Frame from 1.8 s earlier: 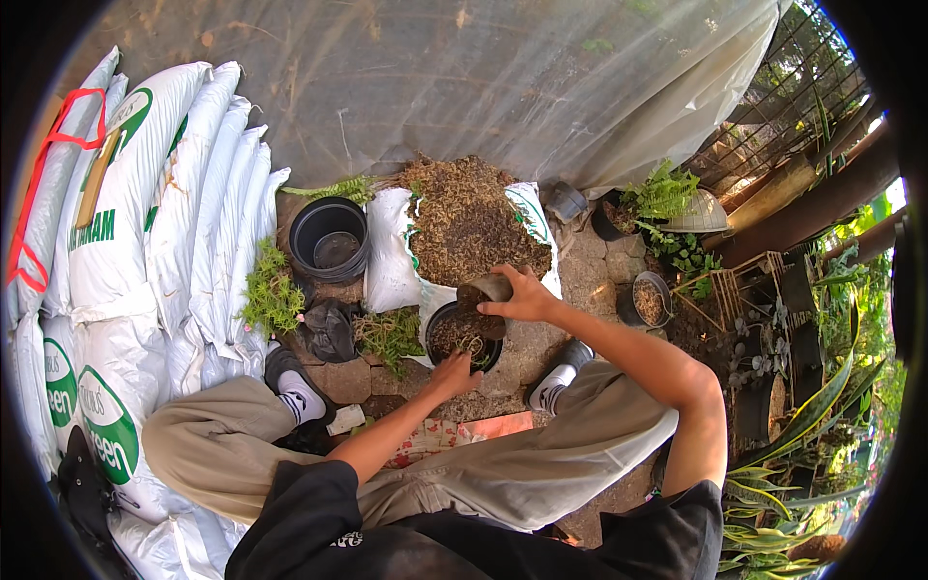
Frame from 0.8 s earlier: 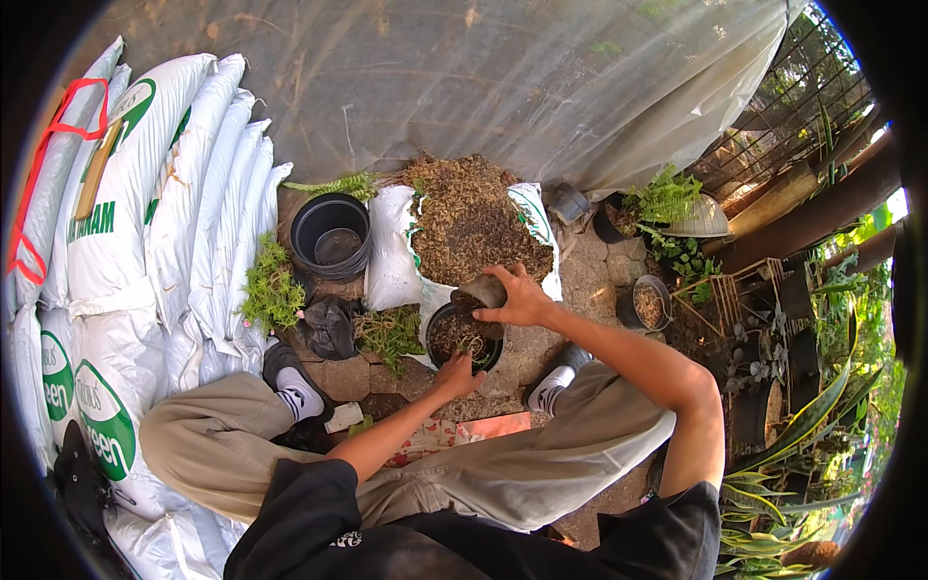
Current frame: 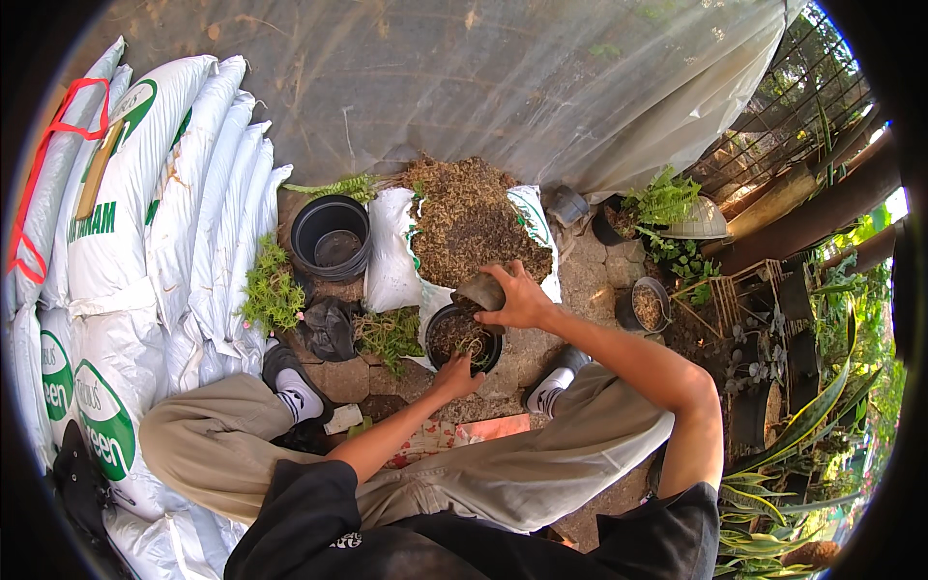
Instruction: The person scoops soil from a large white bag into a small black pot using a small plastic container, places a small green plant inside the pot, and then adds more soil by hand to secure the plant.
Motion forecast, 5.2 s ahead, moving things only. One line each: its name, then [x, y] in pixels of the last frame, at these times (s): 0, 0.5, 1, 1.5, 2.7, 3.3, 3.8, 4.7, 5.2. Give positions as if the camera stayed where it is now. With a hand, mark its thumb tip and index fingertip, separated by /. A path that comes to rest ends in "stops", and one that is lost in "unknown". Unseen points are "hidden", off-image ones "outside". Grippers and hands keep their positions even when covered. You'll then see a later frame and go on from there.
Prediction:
small brown plastic container: [480, 293] [478, 293] [476, 296] [471, 300] [471, 304] [469, 302] [472, 297] [503, 281] [499, 286]
right hand: [482, 320]/[484, 267] [480, 321]/[481, 267] [480, 324]/[480, 270] [477, 328]/[474, 275] [477, 335]/[466, 279] [477, 332]/[467, 278] [479, 327]/[470, 271] [503, 304]/[507, 254] [501, 308]/[503, 260]

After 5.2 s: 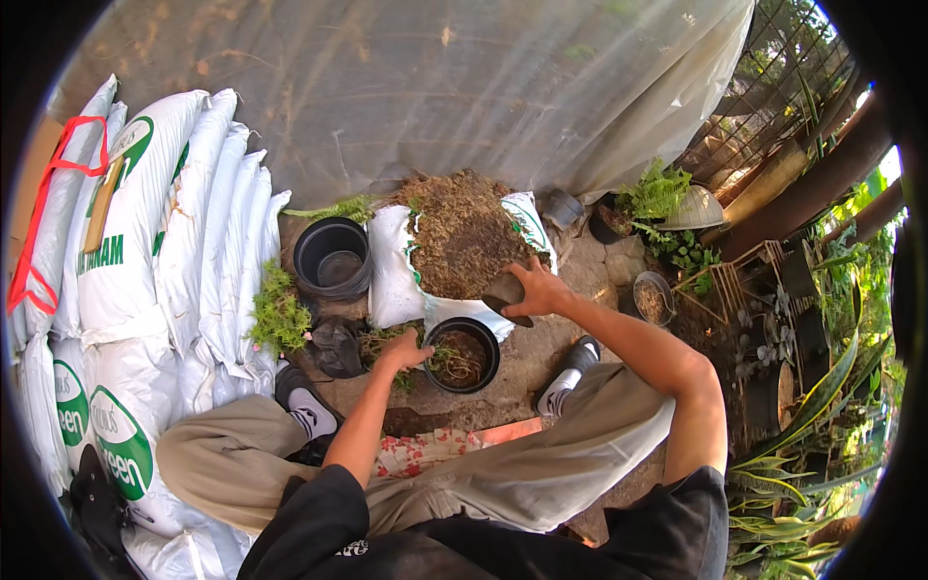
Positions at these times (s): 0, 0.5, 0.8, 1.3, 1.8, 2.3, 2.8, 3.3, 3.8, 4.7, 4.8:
small brown plastic container: [503, 294] [510, 295] [509, 297] [510, 296] [509, 297] [511, 299] [512, 299] [519, 295] [523, 281] [551, 259] [537, 249]
small green plant: [450, 361] [450, 361] [450, 361] [450, 361] [450, 361] [458, 342] [449, 335] [432, 339] [426, 347] [414, 342] [405, 341]
left hand: [426, 349]/[411, 331] [439, 347]/[437, 331] [437, 358]/[423, 342] [429, 344]/[424, 329] [467, 371]/[461, 355] [466, 363]/[459, 342] [479, 366]/[470, 341] [487, 364]/[475, 343] [482, 366]/[475, 350] [472, 375]/[474, 358] [473, 374]/[474, 360]
right hand: [507, 315]/[506, 269] [512, 316]/[511, 270] [512, 317]/[510, 270] [512, 317]/[511, 271] [512, 317]/[510, 270] [514, 318]/[513, 273] [515, 320]/[511, 273] [522, 311]/[520, 264] [524, 296]/[525, 249] [546, 272]/[555, 229] [536, 257]/[560, 227]

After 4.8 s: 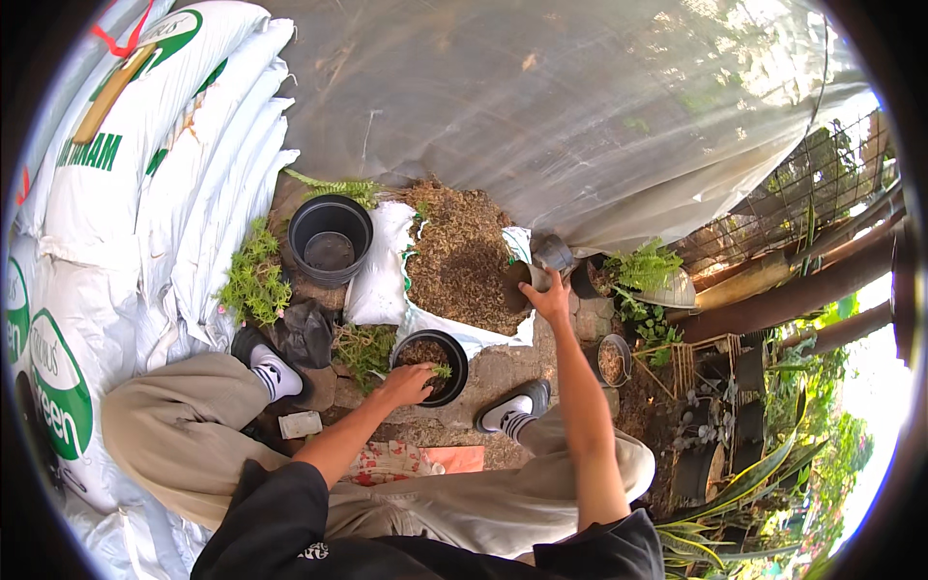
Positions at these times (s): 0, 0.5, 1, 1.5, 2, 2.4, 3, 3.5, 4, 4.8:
small brown plastic container: [519, 284] [487, 288] [475, 280] [478, 283] [473, 286] [474, 290] [464, 294] [463, 292] [477, 279] [520, 281]
small green plant: [439, 371] [431, 367] [435, 353] [441, 363] [432, 369] stops
right hand: [518, 292]/[546, 269] [474, 294]/[507, 284] [460, 286]/[492, 275] [465, 285]/[495, 279] [465, 283]/[491, 280] [468, 279]/[492, 286] [473, 278]/[485, 287] [475, 277]/[478, 287] [496, 272]/[487, 275] [535, 270]/[529, 275]

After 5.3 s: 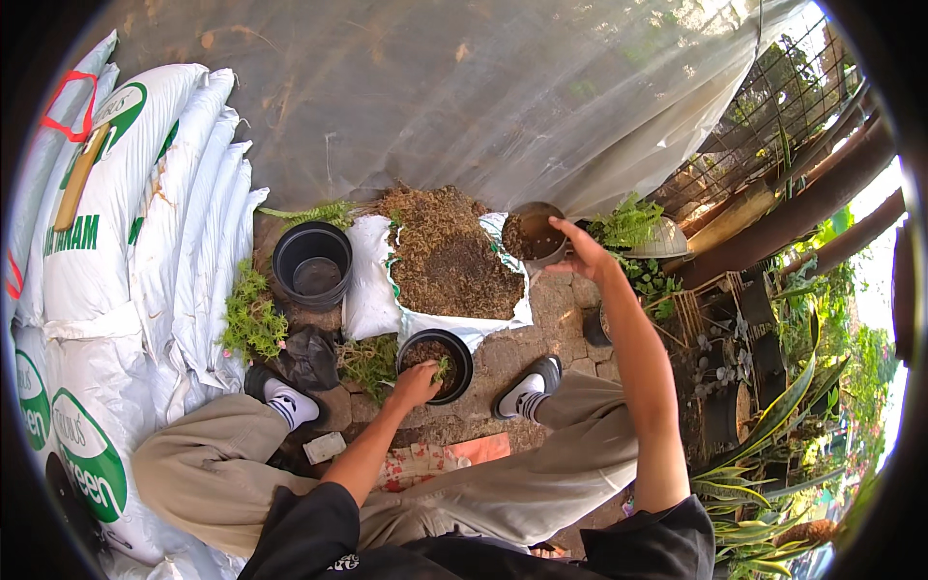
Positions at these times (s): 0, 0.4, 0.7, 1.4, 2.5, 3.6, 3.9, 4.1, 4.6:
small brown plastic container: [535, 235] [532, 280] [505, 314] [480, 327] [460, 309] stops
left hand: [437, 383]/[434, 369] [431, 386]/[431, 371] [423, 388]/[424, 371] stops
right hand: [550, 220]/[543, 226] [556, 264]/[547, 258] [519, 302]/[518, 283] [479, 342]/[489, 301] [460, 341]/[463, 287] stops

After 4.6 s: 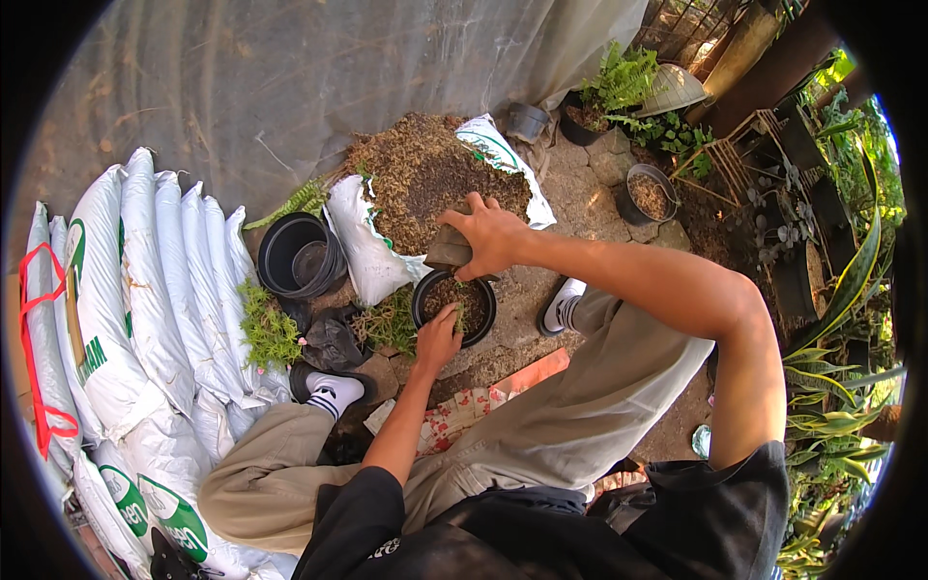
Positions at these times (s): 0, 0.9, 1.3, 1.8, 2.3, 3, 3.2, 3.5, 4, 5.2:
left hand: [457, 333]/[455, 313] [459, 325]/[460, 309] [458, 323]/[457, 310] [430, 302]/[427, 289] [420, 299]/[415, 285] [425, 302]/[421, 287] [445, 311]/[441, 298] [470, 331]/[464, 316] [478, 327]/[473, 303] [478, 316]/[469, 298]
right hand: [464, 281]/[444, 220] [464, 285]/[445, 225] [462, 283]/[443, 223] [463, 281]/[445, 219] [459, 280]/[446, 219] [461, 278]/[446, 216] [465, 269]/[453, 210] [466, 269]/[454, 210] [469, 267]/[457, 207] [478, 269]/[461, 214]

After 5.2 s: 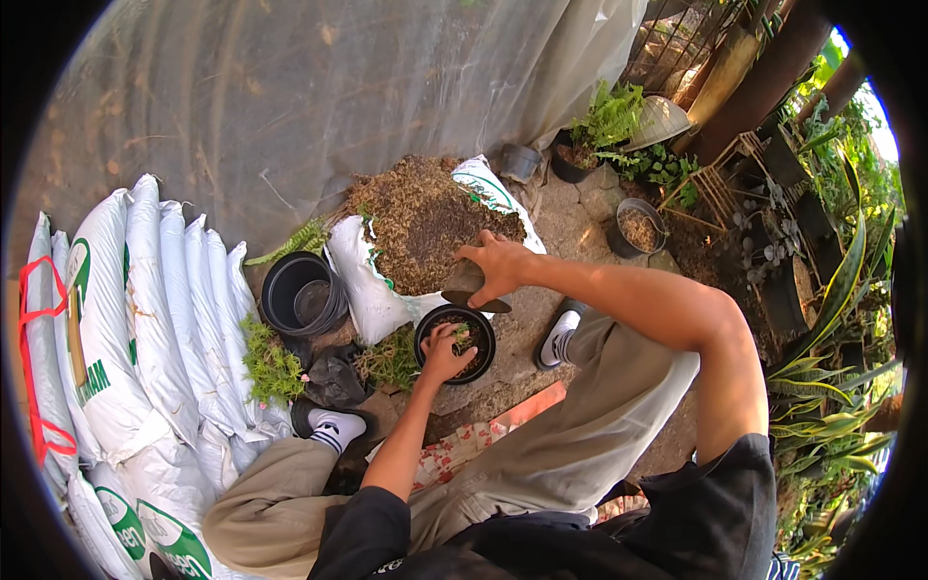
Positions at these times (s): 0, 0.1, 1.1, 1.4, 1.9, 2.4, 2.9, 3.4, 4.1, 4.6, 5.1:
small brown plastic container: [464, 281] [463, 282] [492, 199] [488, 214] [480, 232] [458, 239] [456, 239] [461, 234] [452, 195] [475, 204] [470, 283]
left hand: [476, 354]/[467, 336] [472, 357]/[464, 338] [453, 343]/[434, 320] [459, 349]/[439, 318] [457, 359]/[440, 330] [456, 353]/[441, 328] [453, 357]/[443, 334] [452, 355]/[445, 334] [454, 353]/[448, 335] [455, 354]/[449, 334] [450, 348]/[446, 333]
right hand: [478, 308]/[459, 256] [477, 309]/[459, 257] [495, 224]/[498, 172] [484, 230]/[503, 190] [460, 248]/[493, 222] [446, 259]/[469, 225] [442, 254]/[467, 226] [447, 244]/[473, 224] [451, 186]/[468, 180] [479, 192]/[488, 171] [478, 274]/[475, 237]

